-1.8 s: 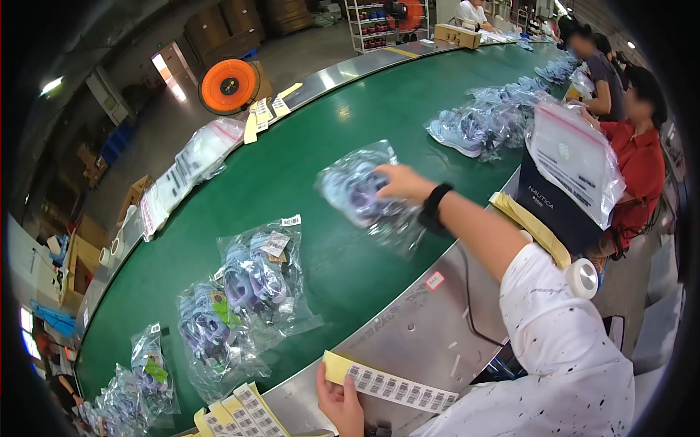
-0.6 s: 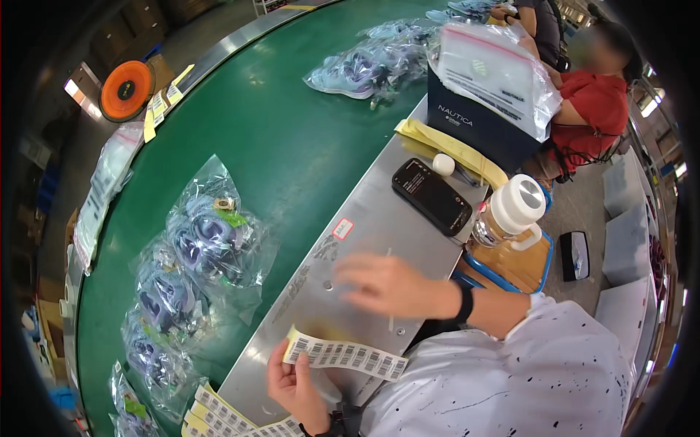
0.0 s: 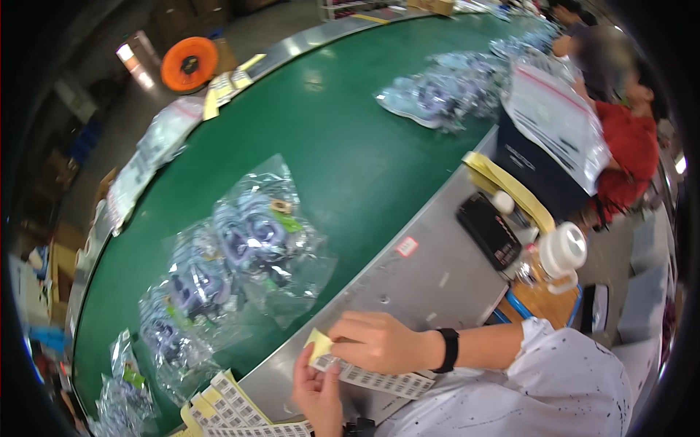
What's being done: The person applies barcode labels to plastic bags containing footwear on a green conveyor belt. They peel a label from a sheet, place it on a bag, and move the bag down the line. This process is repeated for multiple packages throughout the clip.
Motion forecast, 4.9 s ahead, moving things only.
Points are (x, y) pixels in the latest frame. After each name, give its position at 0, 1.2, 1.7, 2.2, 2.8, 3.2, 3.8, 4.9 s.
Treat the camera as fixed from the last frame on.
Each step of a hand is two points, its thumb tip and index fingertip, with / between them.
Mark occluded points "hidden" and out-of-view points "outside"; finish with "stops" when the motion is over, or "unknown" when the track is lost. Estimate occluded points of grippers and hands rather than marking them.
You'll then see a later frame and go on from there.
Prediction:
yellow barcode label strip: (370, 375) (356, 360) (352, 357) (348, 368) (350, 371) (358, 365) (367, 345) (376, 338)
bagged pair of blue shoes: (419, 102) (419, 102) (396, 107) (320, 185) stops
white barcode sticker: (325, 361) (236, 184) (255, 190) stops
white barcode sticker: hidden hidden (329, 351) (308, 356) (314, 352) (319, 348) (362, 142) (332, 150)
left hand: (336, 366)/(312, 345) (331, 359)/(306, 346) (320, 358)/(289, 348) (296, 365)/(286, 354) (299, 360)/(292, 351) (317, 355)/(299, 343) (331, 341)/(310, 326) (341, 334)/(318, 321)
right hand: (345, 357)/(345, 350) (273, 173)/(272, 160) (393, 110)/(394, 104) (272, 298)/(268, 292) (318, 347)/(322, 340) (327, 340)/(330, 336) (369, 140)/(368, 141) (340, 147)/(342, 143)

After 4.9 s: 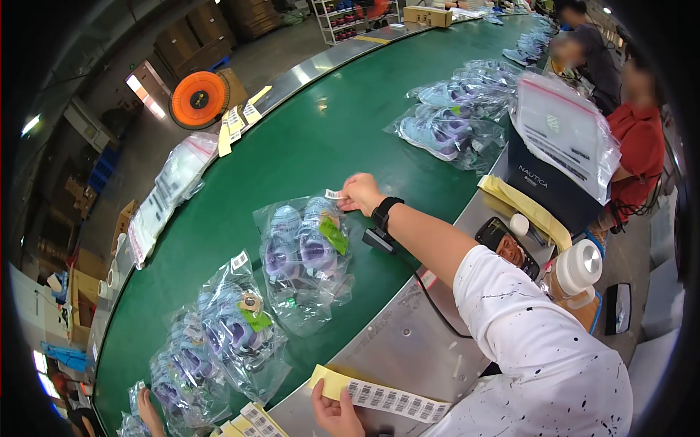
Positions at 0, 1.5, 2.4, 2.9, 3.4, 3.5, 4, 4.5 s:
yellow barcode label strip: (381, 397) (391, 409) (399, 379) (400, 375) (404, 375) stops
bagged pair of blue shoes: (440, 133) (440, 133) (440, 133) (326, 244) (324, 245) (262, 295) stops
white barcode sticker: (354, 389) (356, 394) (349, 226) (346, 161) (353, 164) (349, 161) (331, 190) (330, 194)
left hand: (345, 393)/(322, 380) (348, 395)/(342, 388) (367, 382)/(340, 368) (372, 378)/(345, 365) (377, 377)/(352, 364) stops
right hand: (342, 191)/(343, 186) (368, 392)/(367, 386) (474, 271)/(477, 224) (341, 185)/(348, 163) (355, 184)/(357, 165) (353, 169)/(355, 161) (336, 184)/(335, 186) (364, 158)/(363, 148)

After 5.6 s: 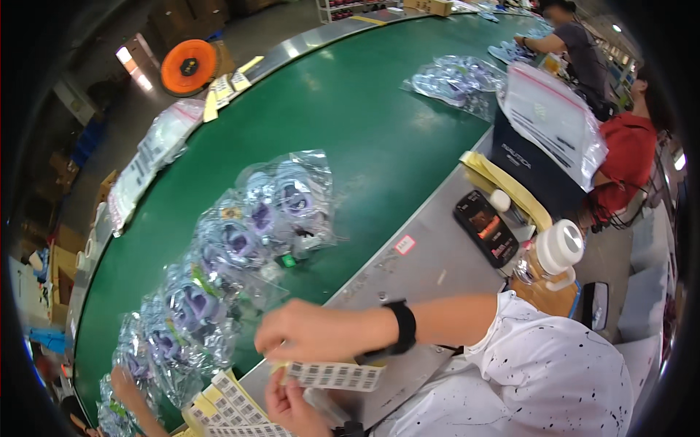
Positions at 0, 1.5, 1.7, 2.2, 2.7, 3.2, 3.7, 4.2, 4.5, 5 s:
yellow barcode label strip: (328, 376) (345, 367) (348, 365) (351, 360) (349, 363) (348, 365) (346, 362) stops
bagged pair of blue shoes: (446, 85) (446, 85) (446, 85) (446, 85) (446, 85) (424, 98) (393, 126) (338, 186) stops
white barcode sticker: (294, 370) (293, 168) (293, 179) (288, 186) stops
left hand: (289, 379)/(279, 369) (324, 360)/(303, 348) (327, 359)/(306, 347) (325, 355)/(303, 341) (321, 357)/(299, 342) (321, 359)/(301, 346) (321, 358)/(299, 343) (319, 356)/(292, 341) stops
right hand: (273, 352)/(271, 345) (306, 163)/(308, 165) (304, 170)/(307, 167) (374, 185)/(373, 188) (485, 191)/(483, 197) (428, 114)/(431, 112) (351, 135)/(352, 137) (358, 300)/(349, 288) (491, 250)/(490, 245) (501, 256)/(502, 227)

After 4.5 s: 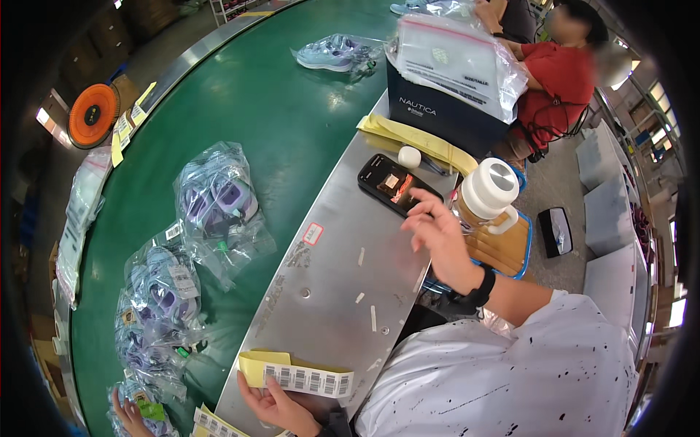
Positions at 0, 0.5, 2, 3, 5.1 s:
yellow barcode label strip: (295, 376) (297, 376) (310, 393) (316, 384) (309, 379)
white barcode sticker: hidden (271, 370) (275, 390) (273, 384) (273, 377)
left hand: (270, 379)/(240, 370) (269, 379)/(240, 371) (282, 386)/(275, 381) (291, 377)/(277, 370) (293, 369)/(260, 355)
right hand: (415, 222)/(413, 216) (429, 224)/(422, 194) (288, 381)/(293, 372) (305, 372)/(290, 366) (288, 367)/(284, 361)

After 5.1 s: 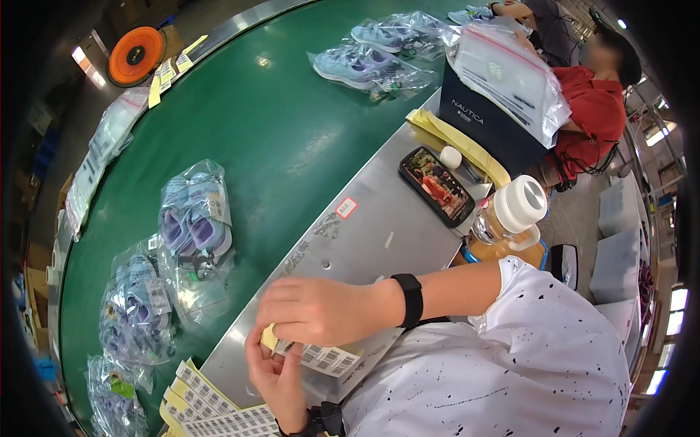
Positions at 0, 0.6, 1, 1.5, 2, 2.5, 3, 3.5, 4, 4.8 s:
yellow barcode label strip: (312, 354) (290, 337) (294, 338) (297, 338) (304, 337) (306, 335) (300, 333) (295, 322) (263, 324) (267, 316)
bagged pair of blue shoes: (197, 232) (197, 232) (169, 247) (147, 240) stops
bagged pair of blue shoes: (363, 70) (363, 70) (363, 70) (363, 70) (363, 70) (363, 70) (363, 70) (273, 115) (182, 211) (182, 211)
white barcode sticker: (282, 345) (204, 120) (161, 123) (207, 137) (198, 167) (197, 175) (195, 179) (195, 179) hidden hidden
white barcode sticker: hidden hidden hidden hidden hidden hidden hidden (278, 322) (258, 325) (254, 308)
left hand: (297, 341)/(265, 321) (271, 345)/(245, 336) (281, 343)/(255, 334) (284, 343)/(258, 333) (289, 343)/(268, 333) (291, 341)/(270, 331) (282, 337)/(259, 329) (279, 328)/(252, 319) (250, 336)/(221, 326) (257, 318)/(246, 308)
right hand: (295, 338)/(293, 331) (215, 166)/(225, 127) (188, 165)/(191, 129) (222, 137)/(225, 132) (210, 165)/(214, 167) (211, 176)/(212, 174) (249, 111)/(244, 107) (296, 113)/(287, 93) (233, 281)/(218, 264) (264, 295)/(260, 290)

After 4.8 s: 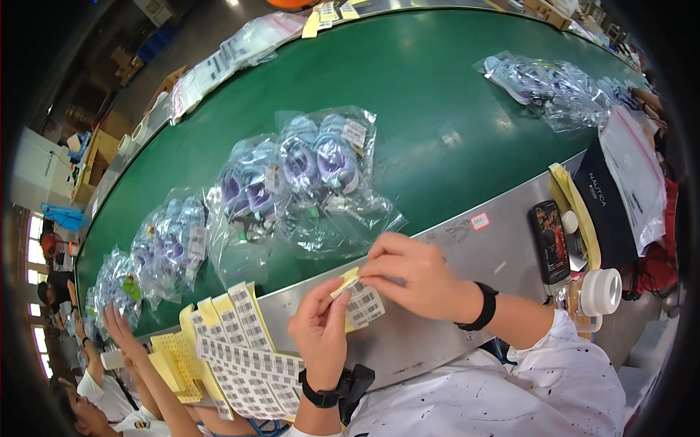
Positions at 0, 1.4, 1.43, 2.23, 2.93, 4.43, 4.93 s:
yellow barcode label strip: (359, 300) (372, 309) (372, 310) (374, 311) (373, 312) (359, 306) (369, 297)
white barcode sticker: (350, 286) (401, 80) (396, 74) (375, 98) (349, 131) hidden hidden
white barcode sticker: hidden hidden hidden hidden (362, 310) (340, 292) (393, 67)
left hand: (344, 296)/(337, 280) (349, 308)/(333, 291) (349, 308)/(333, 291) (351, 310)/(335, 291) (351, 309)/(335, 290) (338, 300)/(328, 284) (347, 302)/(328, 283)
right hand: (372, 281)/(370, 273) (391, 117)/(402, 88) (388, 115)/(397, 84) (382, 102)/(383, 96) (358, 128)/(365, 123) (360, 285)/(362, 281) (393, 94)/(398, 81)

